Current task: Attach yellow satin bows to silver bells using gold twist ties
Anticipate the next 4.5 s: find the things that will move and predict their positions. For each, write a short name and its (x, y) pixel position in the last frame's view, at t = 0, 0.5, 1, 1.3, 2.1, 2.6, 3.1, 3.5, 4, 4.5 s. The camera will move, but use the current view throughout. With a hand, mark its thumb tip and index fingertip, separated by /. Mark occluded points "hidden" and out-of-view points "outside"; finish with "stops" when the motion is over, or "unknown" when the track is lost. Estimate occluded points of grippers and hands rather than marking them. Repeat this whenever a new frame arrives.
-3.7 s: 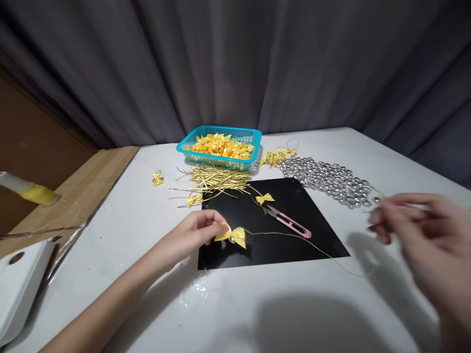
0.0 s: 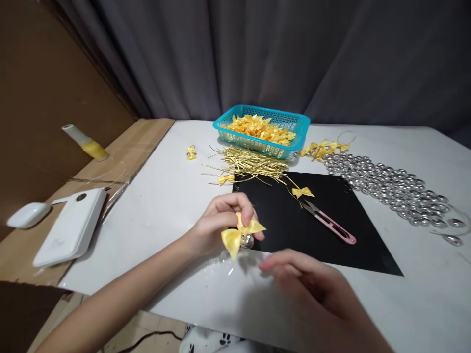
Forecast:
yellow satin bow with silver bell: (242, 235) (238, 237) (263, 225) (263, 226) (262, 230) stops
thin gold cord: (252, 273) (241, 276) (258, 275) stops
left hand: (246, 224)/(246, 226) (242, 228)/(240, 226) (259, 224)/(267, 199) (260, 218)/(266, 208) (260, 220)/(272, 216) (260, 225)/(272, 215) (259, 225)/(271, 216) (260, 229)/(272, 221) (259, 228)/(270, 220) (259, 227)/(270, 226)
right hand: (271, 261)/(265, 282) (243, 236)/(245, 264) (268, 234)/(256, 248) (269, 234)/(258, 250) (269, 237)/(262, 256) (270, 232)/(263, 254) (271, 236)/(268, 262) (269, 238)/(269, 265) (272, 234)/(268, 260) (271, 234)/(274, 264)

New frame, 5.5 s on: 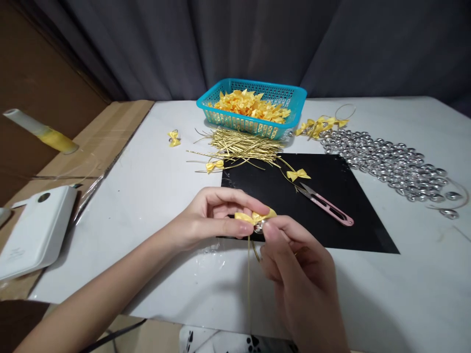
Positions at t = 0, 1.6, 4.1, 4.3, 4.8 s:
yellow satin bow with silver bell: (256, 220) (239, 191) (253, 207) (255, 207) (254, 199)
thin gold cord: (249, 275) (239, 257) (294, 236) (274, 229) (257, 223)
left hand: (255, 228)/(266, 211) (237, 195)/(240, 184) (250, 214)/(259, 199) (251, 216)/(261, 195) (250, 208)/(255, 188)
right hand: (266, 222)/(261, 243) (403, 208)/(375, 210) (372, 234)/(354, 245) (272, 212)/(262, 207) (260, 232)/(255, 244)

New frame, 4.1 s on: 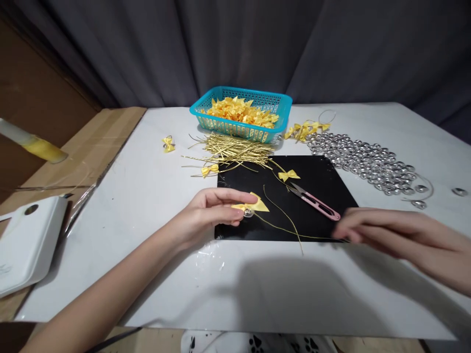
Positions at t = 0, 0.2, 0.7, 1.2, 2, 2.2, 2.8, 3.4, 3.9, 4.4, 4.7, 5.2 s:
yellow satin bow with silver bell: (249, 207) (251, 207) (249, 199) (252, 204) (266, 249) (267, 249) (269, 254) (263, 234) (262, 233) (261, 233) (258, 227) (259, 226)
thin gold cord: (287, 231) (269, 226) (253, 221) (253, 233) (272, 214) (269, 215) (272, 215) (269, 216) (271, 267) (267, 267) (265, 250) (280, 248)
left hand: (247, 213)/(254, 199) (248, 215)/(255, 195) (246, 208)/(250, 189) (249, 215)/(254, 195) (260, 265)/(280, 234) (261, 265)/(280, 233) (256, 271)/(271, 212) (255, 245)/(251, 214) (254, 238)/(245, 215) (253, 237)/(242, 214) (255, 239)/(240, 216) (258, 238)/(248, 220)
right hand: (354, 226)/(340, 237) (266, 211)/(257, 207) (257, 230)/(252, 242) (264, 250)/(256, 259) (284, 202)/(278, 205) (278, 201)/(275, 206) (278, 200)/(275, 206) (278, 229)/(281, 247) (285, 278)/(292, 301) (287, 283)/(285, 299) (267, 266)/(276, 270) (264, 220)/(279, 250)

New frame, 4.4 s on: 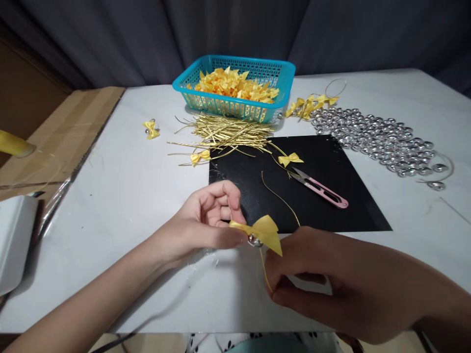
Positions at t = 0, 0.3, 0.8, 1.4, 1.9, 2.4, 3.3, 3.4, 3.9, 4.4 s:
yellow satin bow with silver bell: (257, 234) (253, 227) (255, 225) (261, 212) (260, 222) (258, 223) (253, 216) (252, 215) (266, 224) (264, 234)
thin gold cord: (266, 275) (263, 254) (281, 252) (284, 242) (290, 223) (286, 203) (308, 198) (309, 198) hidden hidden
left hand: (248, 240)/(234, 211) (250, 243)/(231, 214) (254, 240)/(241, 217) (258, 214)/(250, 225) (257, 226)/(254, 232) (255, 227)/(252, 235) (253, 219)/(248, 230) (252, 218)/(246, 229) (245, 227)/(265, 231) (247, 228)/(271, 240)
right hand: (290, 288)/(287, 310) (265, 272)/(276, 274) (261, 217)/(280, 252) (269, 204)/(279, 237) (277, 193)/(291, 231) (303, 176)/(289, 178) (262, 233)/(259, 233) (267, 229)/(260, 234) (286, 214)/(272, 202) (274, 233)/(269, 230)

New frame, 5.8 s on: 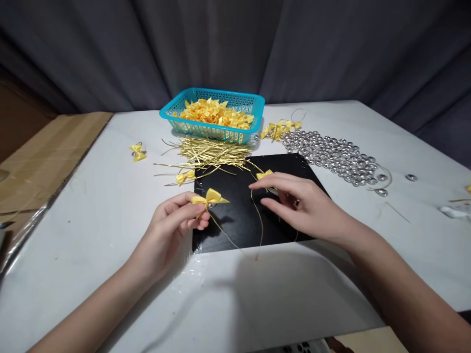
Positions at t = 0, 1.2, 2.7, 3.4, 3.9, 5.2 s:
yellow satin bow with silver bell: (210, 201) (236, 254) (231, 231) (233, 224) (248, 255) (248, 268)
thin gold cord: (224, 232) hidden (274, 213) (252, 210) (258, 209) (269, 209)
left hand: (209, 205)/(205, 210) (237, 251)/(224, 251) (220, 236)/(224, 245) (230, 226)/(220, 230) (242, 263)/(226, 257) (244, 276)/(248, 263)
right hand: (264, 202)/(249, 192) (239, 244)/(237, 246) (231, 253)/(219, 239) (266, 204)/(262, 210) (271, 179)/(268, 184) (286, 177)/(284, 183)

